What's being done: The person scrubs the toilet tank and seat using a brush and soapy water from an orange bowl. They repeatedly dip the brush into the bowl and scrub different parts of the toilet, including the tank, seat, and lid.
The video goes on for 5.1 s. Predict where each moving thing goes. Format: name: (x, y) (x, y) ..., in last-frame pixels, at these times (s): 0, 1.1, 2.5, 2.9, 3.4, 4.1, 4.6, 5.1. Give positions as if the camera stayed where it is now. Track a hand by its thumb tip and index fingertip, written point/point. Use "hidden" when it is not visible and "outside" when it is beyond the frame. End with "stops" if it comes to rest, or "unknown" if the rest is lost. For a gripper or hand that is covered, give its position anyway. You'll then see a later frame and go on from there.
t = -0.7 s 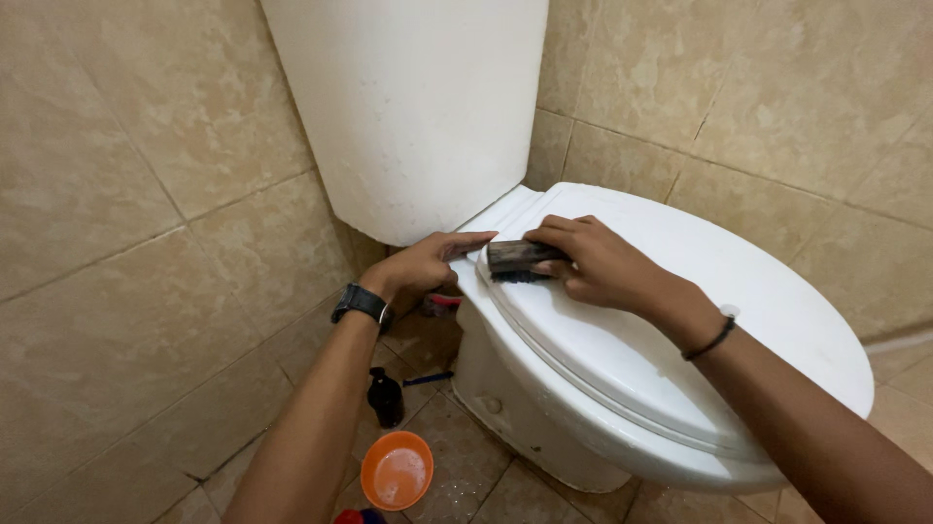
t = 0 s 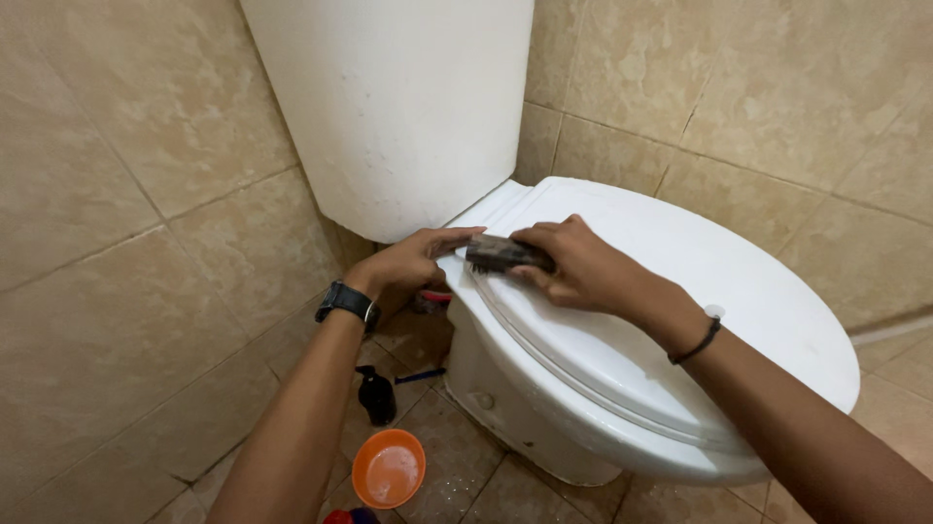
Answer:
dark scrub brush: (503, 255) (554, 244) (542, 238) (581, 249) (558, 245) (590, 233) (579, 236) (579, 246)
left hand: (438, 284)/(486, 232) (457, 303)/(487, 233) (492, 278)/(497, 228) (496, 271)/(491, 233) stops
right hand: (514, 276)/(511, 245) (570, 255)/(541, 215) (560, 249)/(531, 209) (598, 266)/(566, 218) (578, 256)/(544, 215) (606, 246)/(575, 207) (594, 252)/(562, 210) (598, 266)/(570, 221)

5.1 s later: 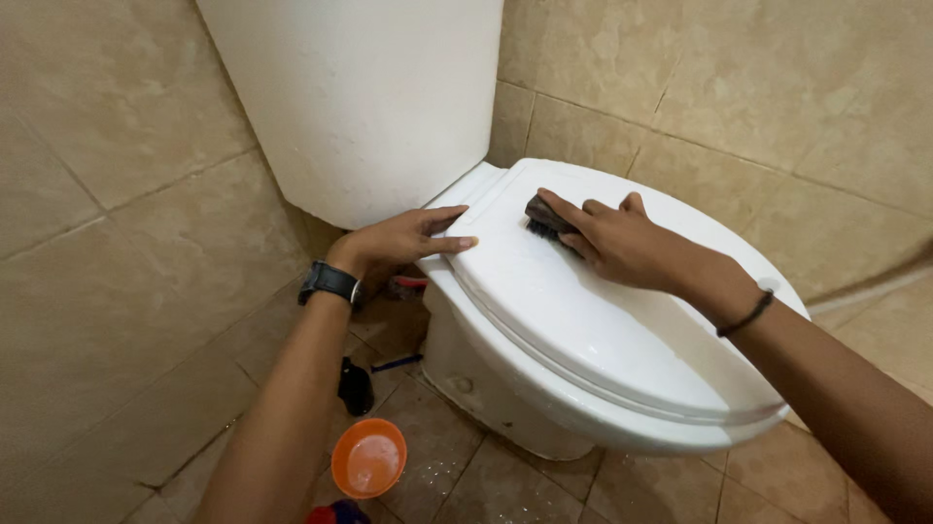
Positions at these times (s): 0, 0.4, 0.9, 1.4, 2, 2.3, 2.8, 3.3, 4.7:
dark scrub brush: (553, 221) (570, 259) (578, 278) (529, 285) (514, 292) (492, 311) (538, 313) (530, 276) (592, 273)
left hand: (471, 244)/(463, 211) (472, 241)/(465, 207) (474, 257)/(460, 208) (474, 267)/(463, 206) (474, 265)/(463, 208) stops
right hand: (572, 241)/(543, 196) (581, 278)/(551, 224) (594, 300)/(561, 246) (551, 312)/(521, 258) (545, 328)/(501, 272) (534, 339)/(475, 294) (575, 352)/(530, 291) (555, 309)/(534, 252) (604, 290)/(586, 240)

